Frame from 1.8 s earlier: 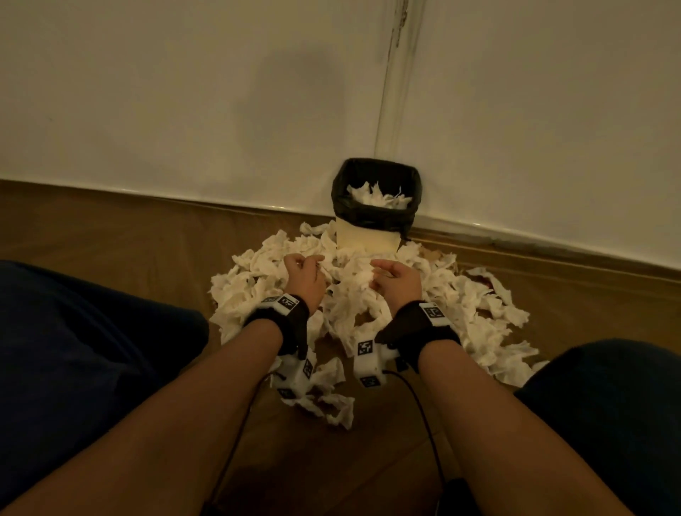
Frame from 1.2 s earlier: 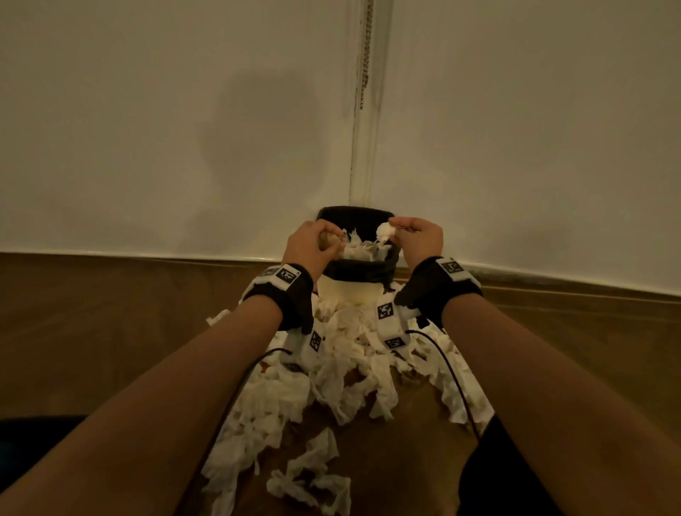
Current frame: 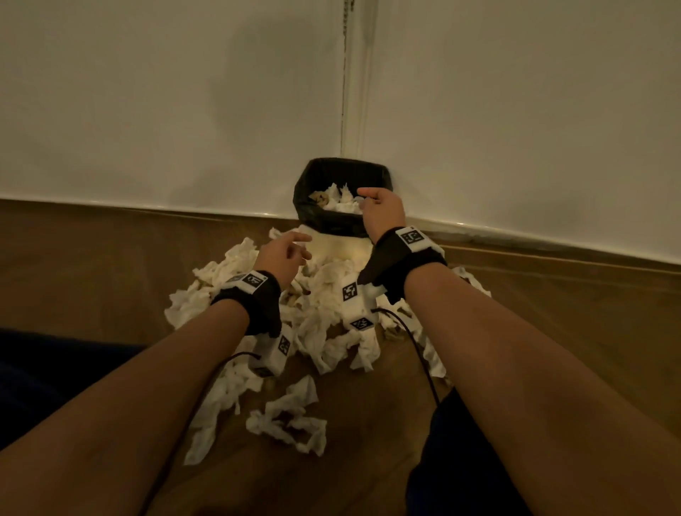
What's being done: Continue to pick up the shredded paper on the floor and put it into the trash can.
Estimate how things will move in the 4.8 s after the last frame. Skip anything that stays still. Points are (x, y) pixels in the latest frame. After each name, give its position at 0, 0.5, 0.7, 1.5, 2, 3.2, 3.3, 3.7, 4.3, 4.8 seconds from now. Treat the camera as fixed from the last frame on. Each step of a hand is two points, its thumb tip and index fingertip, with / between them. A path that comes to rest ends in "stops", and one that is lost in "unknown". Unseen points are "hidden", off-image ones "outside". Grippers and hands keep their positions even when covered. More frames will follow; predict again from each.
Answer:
crumpled white paper strip: (291, 400) (291, 400) (291, 400) (291, 400) (294, 409) (295, 355) (295, 341) (305, 277) (321, 179) (337, 173)
twisted white paper shred: (311, 433) (311, 433) (311, 433) (311, 433) (304, 435) (351, 345) (354, 326) (364, 259) (379, 148) (385, 184)
left hand: (295, 246)/(311, 239) (280, 371)/(288, 364) (272, 417)/(276, 401) (289, 434)/(260, 401) (268, 430)/(262, 438) (287, 337)/(299, 332) (288, 315)/(310, 325) (272, 225)/(278, 210) (330, 179)/(329, 177) (331, 176)/(320, 158)
right hand: (370, 202)/(357, 192) (321, 335)/(316, 335) (311, 384)/(312, 376) (295, 458)/(314, 400) (306, 428)/(311, 426) (356, 350)/(344, 335) (367, 331)/(344, 314) (385, 223)/(380, 203) (374, 153)/(384, 160) (381, 195)/(380, 186)

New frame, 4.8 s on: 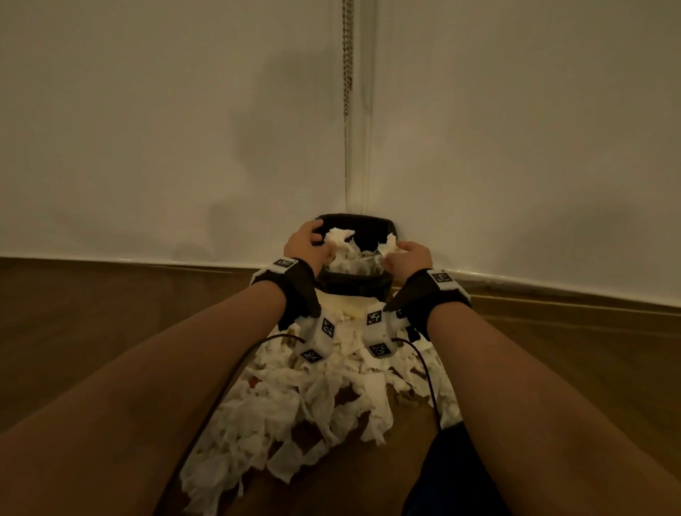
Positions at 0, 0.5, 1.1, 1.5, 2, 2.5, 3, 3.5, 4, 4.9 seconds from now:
long white paper shred: outside outside outside outside outside (212, 507) (217, 505) (208, 503) (198, 501) hidden
flat white paper scrap: (285, 461) (285, 461) (285, 461) (285, 461) (285, 461) (275, 464) (271, 472) (282, 467) (283, 480) (291, 446)
left hand: (332, 242)/(322, 222) (297, 265)/(291, 241) (231, 353)/(223, 330) (207, 452)/(218, 437) (201, 511)/(196, 487) outside/(203, 491) outside/(214, 515) unknown
right hand: (384, 257)/(383, 247) (386, 266)/(382, 257) (338, 280)/(328, 284) (280, 361)/(278, 363) (283, 443)/(284, 450) (270, 488)/(281, 455) (274, 475)/(279, 474) (273, 458)/(282, 457) (274, 476)/(264, 469) (283, 460)/(285, 450)

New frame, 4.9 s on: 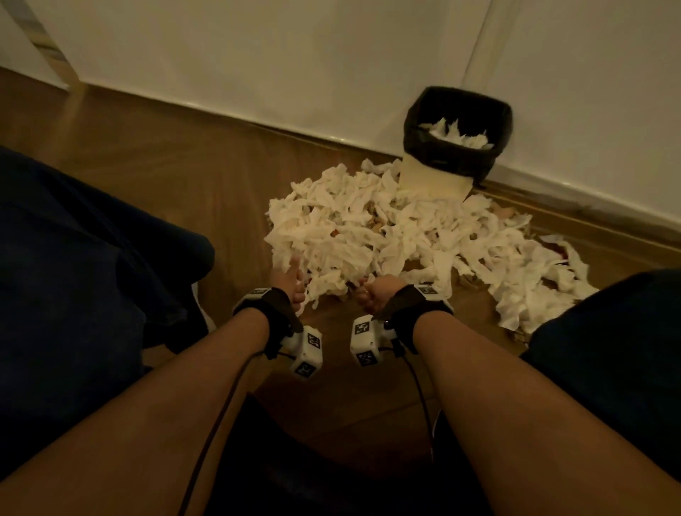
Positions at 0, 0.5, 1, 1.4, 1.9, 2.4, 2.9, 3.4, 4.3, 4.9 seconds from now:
long white paper shred: hidden hidden hidden (444, 102) (459, 108) (451, 125) (451, 125) (451, 125) hidden hidden
flat white paper scrap: (367, 281) (433, 205) (530, 94) (507, 120) (485, 134) hidden hidden hidden hidden hidden
crumpled white tissue piece: hidden hidden hidden hidden hidden (413, 274) (413, 274) (413, 274) (406, 287) (400, 291)
white tissue strip: hidden hidden (444, 278) (444, 278) (444, 278) (444, 278) (444, 278) (444, 278) (441, 293) (433, 293)
right hand: (360, 288)/(358, 285) (442, 173)/(434, 165) (528, 90)/(518, 94) (496, 120)/(502, 119) (501, 124)/(496, 124) (488, 154)/(480, 161) (460, 266)/(456, 275) (421, 310)/(417, 296) (427, 304)/(437, 303) (419, 293)/(433, 300)

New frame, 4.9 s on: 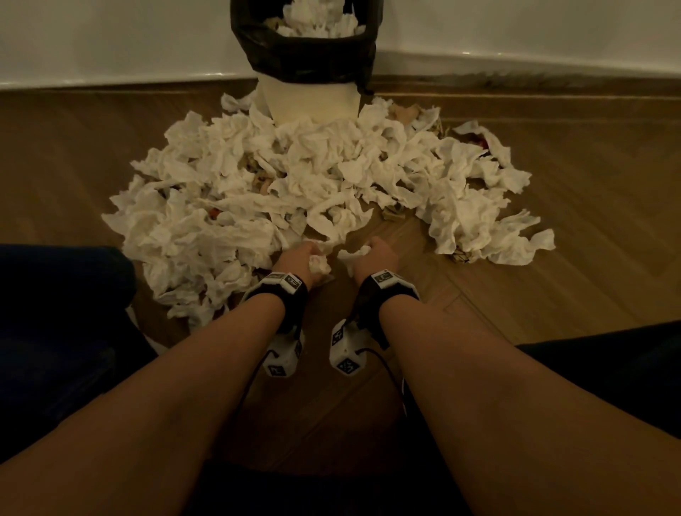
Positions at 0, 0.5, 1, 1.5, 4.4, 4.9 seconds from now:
crumpled white tissue piece: (318, 263) (312, 241) hidden hidden hidden hidden
white tissue strip: (353, 256) (358, 241) hidden hidden hidden hidden
left hand: (330, 270)/(320, 256) (310, 246)/(307, 246) (296, 149)/(297, 204) (252, 28)/(278, 26) (327, 238)/(326, 239) (289, 224)/(304, 228)
right hand: (342, 252)/(359, 256) (359, 236)/(356, 242) (356, 164)/(354, 170) outside (392, 206)/(396, 208) (384, 238)/(387, 228)

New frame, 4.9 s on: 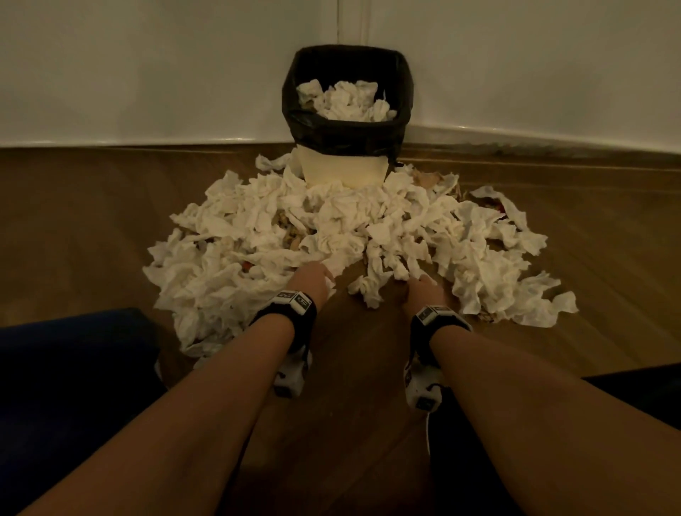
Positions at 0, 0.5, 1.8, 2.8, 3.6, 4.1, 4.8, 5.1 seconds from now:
white paper clump: (332, 268) (316, 254) (343, 8) (360, 73) hidden hidden hidden hidden
small twisted tissue scrap: (367, 288) (367, 288) (367, 288) (367, 288) (367, 288) (360, 296) (349, 306) (346, 305)
bunch of white paper shreds: hidden hidden (424, 271) (424, 271) (424, 271) (424, 271) (398, 269) (390, 283)
left hand: (317, 277)/(330, 281) (305, 276)/(315, 264) outside (332, 39)/(343, 25) (368, 284)/(373, 269) (363, 310)/(364, 301) (345, 302)/(354, 297) (340, 300)/(351, 297)
right hand: (406, 293)/(408, 283) (401, 286)/(401, 277) (460, 34)/(451, 37) (437, 58)/(436, 51) (426, 187)/(419, 189) (435, 272)/(435, 268) (397, 292)/(393, 279) (405, 293)/(404, 298)

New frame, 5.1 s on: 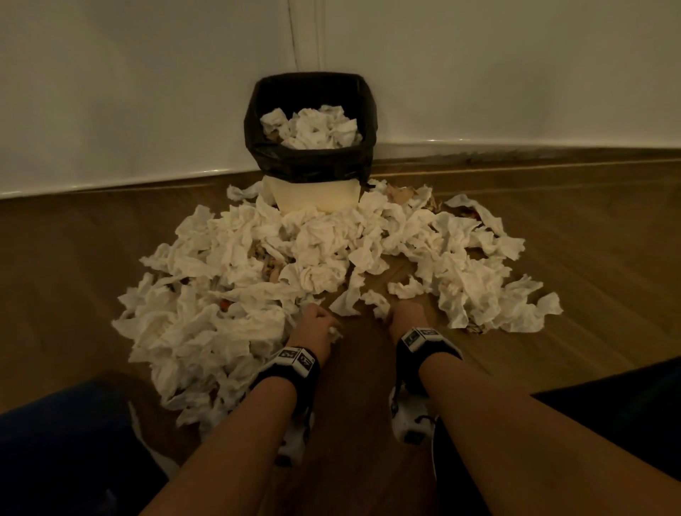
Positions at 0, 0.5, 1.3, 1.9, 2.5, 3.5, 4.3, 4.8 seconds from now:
small twisted tissue scrap: (334, 333) (341, 290) (367, 129) (324, 110) (288, 94) hidden hidden hidden
bunch of white paper shreds: (378, 304) (401, 296) (486, 114) (402, 60) hidden (335, 98) hidden hidden
narrow white tissue piece: (347, 299) (347, 299) (347, 299) (347, 299) (347, 299) (347, 299) (358, 280) (365, 268)
left hand: (328, 329)/(339, 324) (336, 271)/(356, 257) (343, 135)/(391, 67) (271, 99)/(291, 41) (319, 90)/(281, 109) (309, 103)/(276, 62) unknown
right hand: (394, 313)/(394, 318) (397, 287)/(405, 295) (492, 66)/(452, 72) (387, 93)/(367, 59) outside/(349, 45) (372, 61)/(384, 51) unknown

